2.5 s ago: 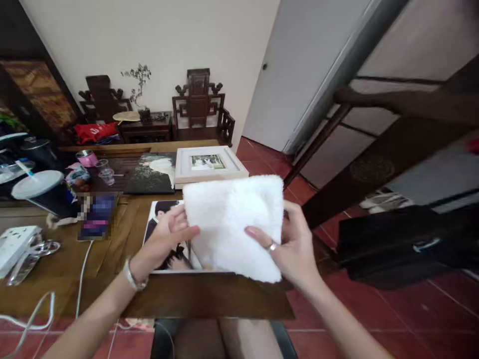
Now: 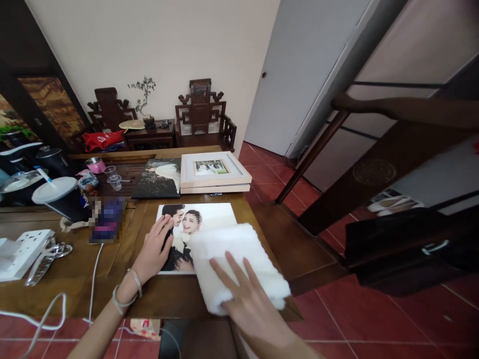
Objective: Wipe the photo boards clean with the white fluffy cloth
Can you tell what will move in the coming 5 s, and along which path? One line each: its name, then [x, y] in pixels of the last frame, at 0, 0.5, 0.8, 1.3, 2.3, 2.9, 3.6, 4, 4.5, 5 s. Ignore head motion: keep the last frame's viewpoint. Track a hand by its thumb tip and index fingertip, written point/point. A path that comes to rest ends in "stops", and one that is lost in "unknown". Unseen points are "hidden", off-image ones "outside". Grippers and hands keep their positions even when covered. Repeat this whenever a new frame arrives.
white fluffy cloth: [238, 265] [227, 225] [240, 258] [226, 213] [227, 220] [228, 224] [239, 266] [223, 212] [229, 249] [226, 230]
right hand: [219, 300]/[221, 303] [228, 232]/[210, 229] [232, 288]/[231, 297] [222, 228]/[212, 226] [226, 238]/[216, 239] [225, 244]/[215, 243] [233, 299]/[227, 308] [214, 229]/[208, 226] [214, 285]/[215, 288] [213, 254]/[209, 251]

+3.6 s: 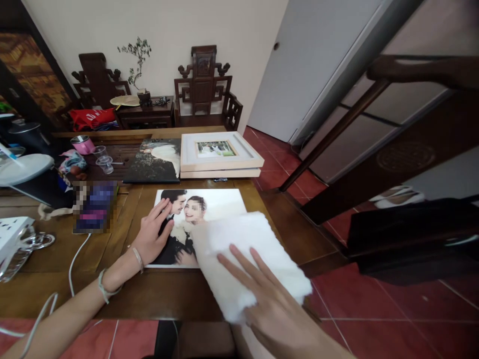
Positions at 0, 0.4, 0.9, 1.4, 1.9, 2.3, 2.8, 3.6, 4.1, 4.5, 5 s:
white fluffy cloth: [249, 262] [230, 199] [237, 242] [234, 220] [237, 217] [241, 225] [232, 201] [239, 205] [248, 237] [240, 218] [244, 244]
right hand: [242, 301]/[234, 310] [218, 219]/[211, 215] [219, 283]/[219, 286] [217, 247]/[213, 244] [236, 248]/[220, 242] [244, 262]/[225, 259] [230, 224]/[213, 223] [243, 230]/[226, 232] [251, 272]/[243, 283] [241, 245]/[225, 247] [230, 276]/[220, 272]

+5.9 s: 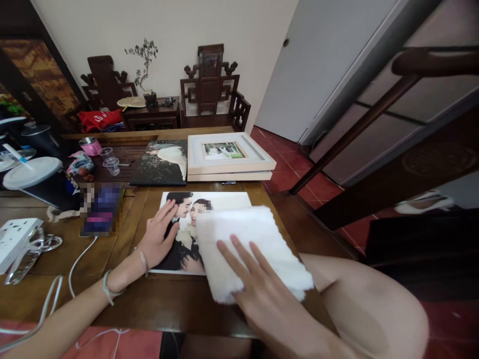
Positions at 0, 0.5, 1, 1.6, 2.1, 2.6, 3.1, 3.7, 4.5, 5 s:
white fluffy cloth: [250, 251] [228, 206] [248, 247] [250, 232] [251, 205] [262, 259] [248, 238] [242, 206] [244, 219] [245, 252]
right hand: [228, 287]/[229, 288] [213, 232]/[205, 225] [239, 286]/[229, 290] [249, 266]/[235, 267] [247, 221]/[240, 225] [256, 299]/[260, 320] [244, 274]/[229, 274] [236, 227]/[222, 221] [236, 245]/[220, 239] [230, 295]/[224, 296]

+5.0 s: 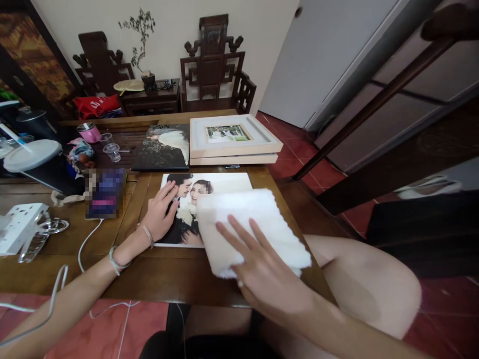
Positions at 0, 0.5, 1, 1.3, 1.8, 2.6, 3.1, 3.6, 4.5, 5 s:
white fluffy cloth: [250, 231] [231, 183] [232, 229] [219, 185] [241, 229] [252, 239] [239, 183] [264, 226] [243, 211] [206, 234]
left hand: [178, 201]/[181, 186] [178, 201]/[182, 187] [178, 202]/[181, 187] [178, 202]/[181, 187] [178, 202]/[181, 187] [178, 201]/[182, 186] [177, 201]/[181, 186] [178, 202]/[181, 186] [178, 202]/[181, 187] [159, 190]/[170, 178]
right hand: [235, 271]/[229, 272] [220, 205]/[208, 199] [222, 268]/[215, 269] [210, 204]/[196, 197] [239, 268]/[226, 275] [248, 281]/[234, 285] [236, 208]/[220, 205] [271, 269]/[248, 270] [235, 242]/[218, 239] [206, 279]/[201, 281]

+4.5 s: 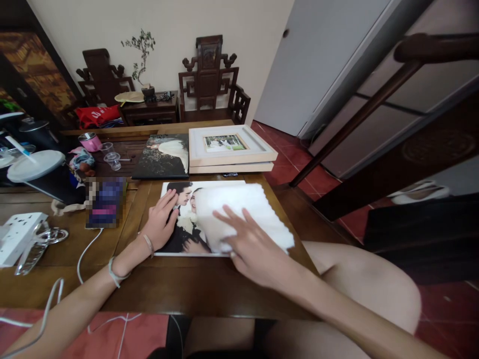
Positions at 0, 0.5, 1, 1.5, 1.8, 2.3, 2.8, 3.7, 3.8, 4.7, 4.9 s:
white fluffy cloth: [242, 218] [206, 242] [226, 193] [217, 186] [256, 210] [247, 201] [253, 235] [255, 217] [248, 199] [242, 198] [243, 194]
left hand: [178, 210]/[181, 195] [160, 198]/[170, 186] [182, 215]/[187, 200] [183, 215]/[187, 201] [182, 214]/[185, 199] [182, 215]/[183, 199] [178, 218]/[184, 199] [182, 216]/[183, 198] stops
right hand: [235, 250]/[218, 247] [207, 289]/[203, 291] [223, 209]/[212, 215] [224, 200]/[220, 206] [263, 232]/[257, 237] [255, 220]/[239, 227] [256, 266]/[239, 254] [265, 245]/[237, 243] [257, 220]/[232, 216] [252, 218]/[227, 215] [249, 214]/[227, 212]

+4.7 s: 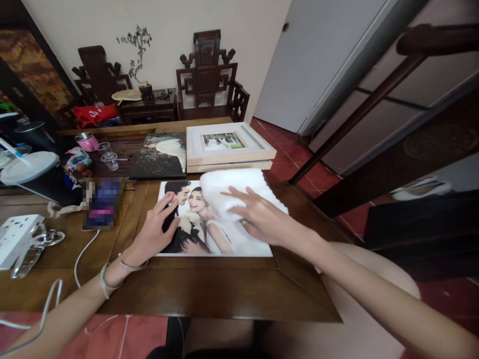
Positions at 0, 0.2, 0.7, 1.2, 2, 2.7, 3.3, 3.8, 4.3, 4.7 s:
white fluffy cloth: [240, 197] [241, 193] [242, 224] [238, 225] [222, 219] [202, 209] [225, 195] [215, 188] [249, 257] [239, 190]
left hand: [180, 217]/[181, 199] [180, 216]/[182, 199] [178, 214]/[180, 197] [178, 214]/[180, 197] [176, 214]/[181, 197] [161, 204]/[167, 187] [179, 215]/[184, 201] [180, 216]/[184, 202] [179, 216]/[182, 200] [179, 216]/[180, 199]
right hand: [250, 218]/[225, 215] [247, 214]/[225, 212] [245, 257]/[224, 257] [235, 257]/[222, 260] [214, 253]/[202, 250] [193, 246]/[181, 237] [224, 211]/[204, 205] [219, 199]/[203, 198] [268, 310]/[253, 317] [237, 214]/[226, 213]

